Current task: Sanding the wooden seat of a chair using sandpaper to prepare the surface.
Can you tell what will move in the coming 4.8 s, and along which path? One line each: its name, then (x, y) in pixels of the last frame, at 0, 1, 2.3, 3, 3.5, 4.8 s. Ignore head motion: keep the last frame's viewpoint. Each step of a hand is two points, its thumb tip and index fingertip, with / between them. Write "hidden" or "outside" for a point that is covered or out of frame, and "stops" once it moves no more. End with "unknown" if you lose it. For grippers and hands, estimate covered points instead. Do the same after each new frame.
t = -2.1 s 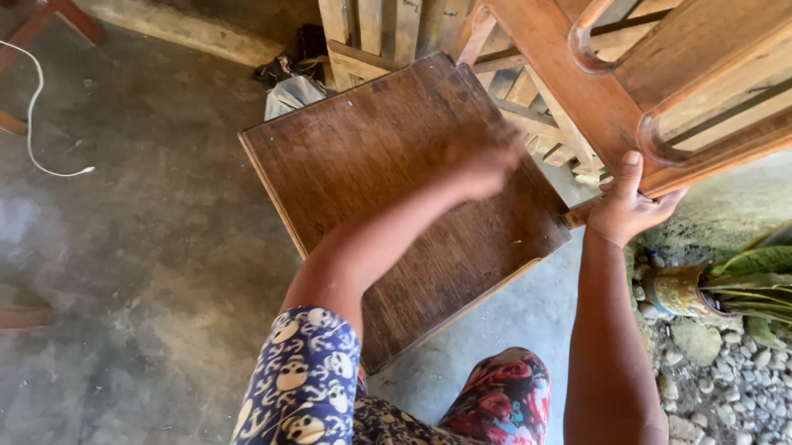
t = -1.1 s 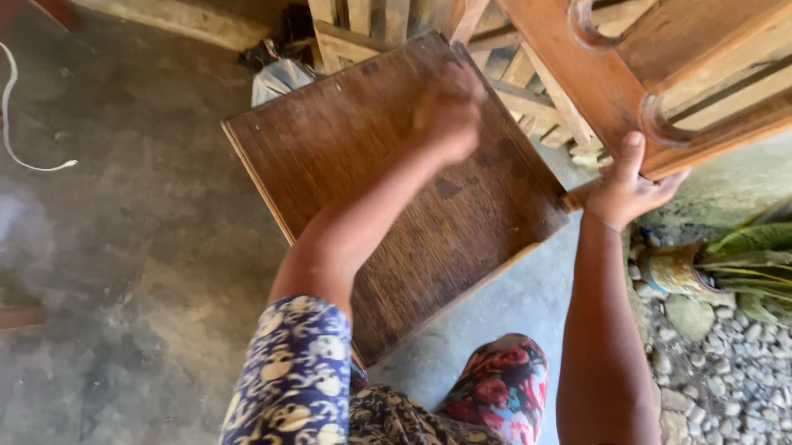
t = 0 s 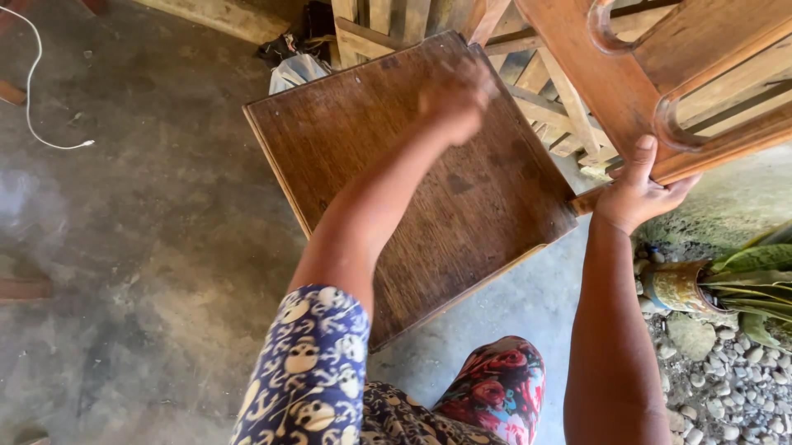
left hand: (457, 98)/(475, 83) (481, 115)/(497, 95) (548, 176)/(550, 186) (528, 201)/(558, 172) (546, 234)/(570, 220) (446, 61)/(454, 22)
right hand: (656, 140)/(700, 141) (660, 141)/(701, 140) (657, 141)/(698, 143) (661, 139)/(705, 144) (665, 140)/(702, 138) (668, 142)/(713, 153)

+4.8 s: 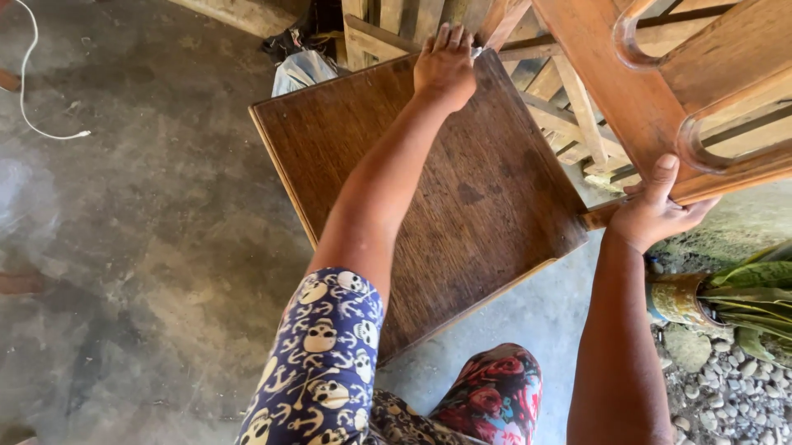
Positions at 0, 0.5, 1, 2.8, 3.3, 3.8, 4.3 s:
small folded piece of sandpaper: (475, 52) (447, 66) (458, 93) (507, 199) (510, 201) (503, 178) hidden
left hand: (455, 68)/(465, 29) (429, 80)/(438, 56) (427, 108)/(443, 91) (498, 207)/(510, 180) (500, 209)/(515, 179) (487, 184)/(505, 158) (545, 304)/(565, 279)
right hand: (678, 164)/(722, 176) (677, 164)/(717, 174) (675, 162)/(717, 162) outside unknown

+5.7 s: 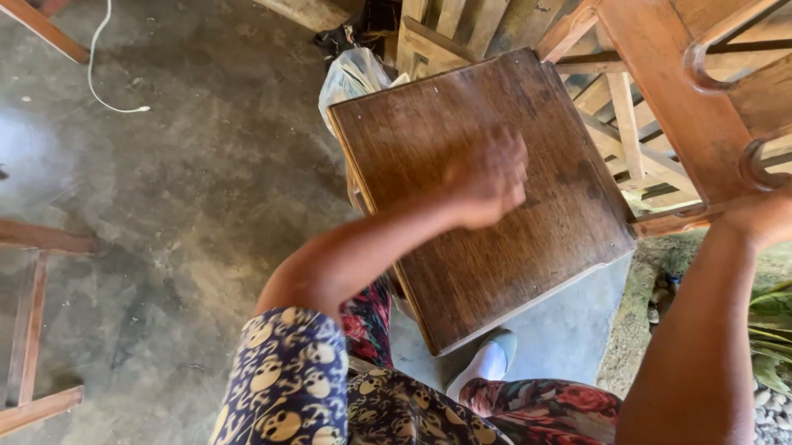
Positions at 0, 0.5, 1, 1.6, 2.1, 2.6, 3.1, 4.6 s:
left hand: (510, 180)/(516, 154) (496, 181)/(494, 156) (475, 151)/(487, 116) (509, 120)/(512, 110) (561, 188)/(564, 153) (586, 272)/(607, 236) (567, 265)/(575, 236) (510, 303)/(523, 258)

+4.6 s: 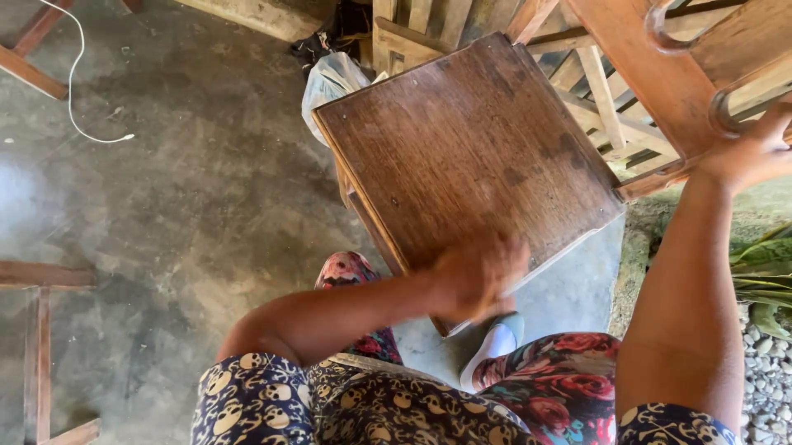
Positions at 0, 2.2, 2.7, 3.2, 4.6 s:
small folded piece of sandpaper: hidden (417, 126) (438, 227) (442, 236) hidden
left hand: (505, 284)/(513, 238) (424, 145)/(407, 111) (436, 223)/(437, 189) (432, 239)/(439, 199) (495, 220)/(500, 195)

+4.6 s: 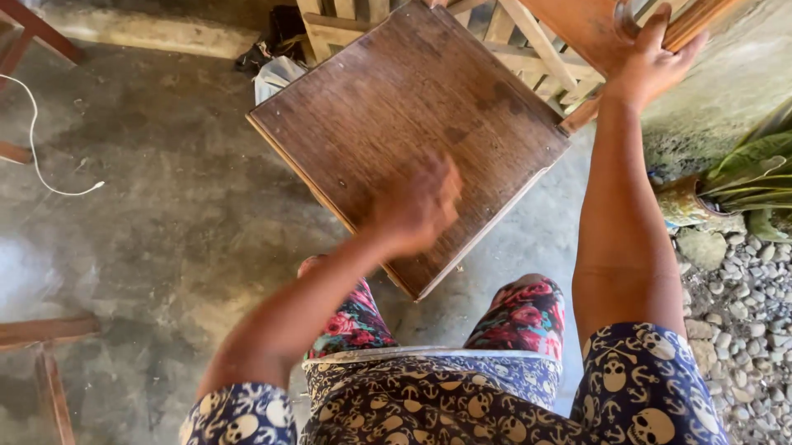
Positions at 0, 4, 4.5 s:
left hand: (444, 197)/(445, 171) (362, 220)/(382, 180) (357, 152)/(339, 110)

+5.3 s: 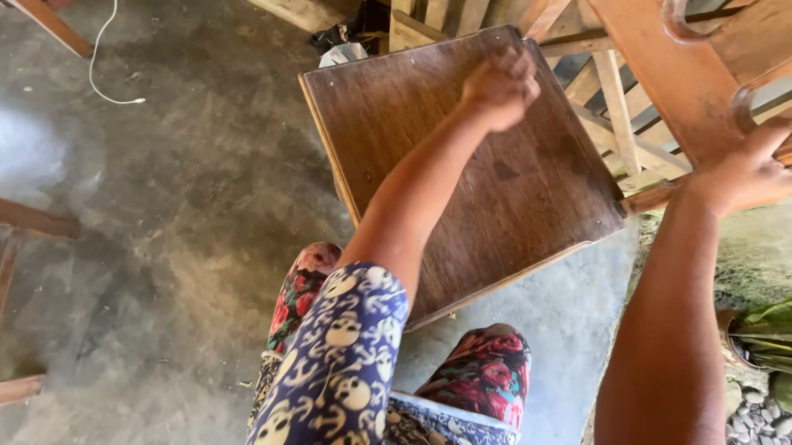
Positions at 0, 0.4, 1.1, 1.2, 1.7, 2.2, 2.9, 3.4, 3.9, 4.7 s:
small folded piece of sandpaper: hidden hidden hidden hidden hidden (591, 193) (577, 141) (568, 109) hidden hidden
left hand: (531, 98)/(531, 85) (520, 72)/(513, 54) (602, 193)/(612, 179) (595, 157)/(600, 136) (606, 218)/(616, 186) (597, 213)/(598, 190) (608, 270)/(618, 247) (548, 116)/(561, 104) (543, 115)/(548, 118) (577, 154)/(546, 157)
right hand: (789, 121)/outside outside (789, 128)/outside (791, 133)/outside outside (788, 132)/outside outside outside outside outside

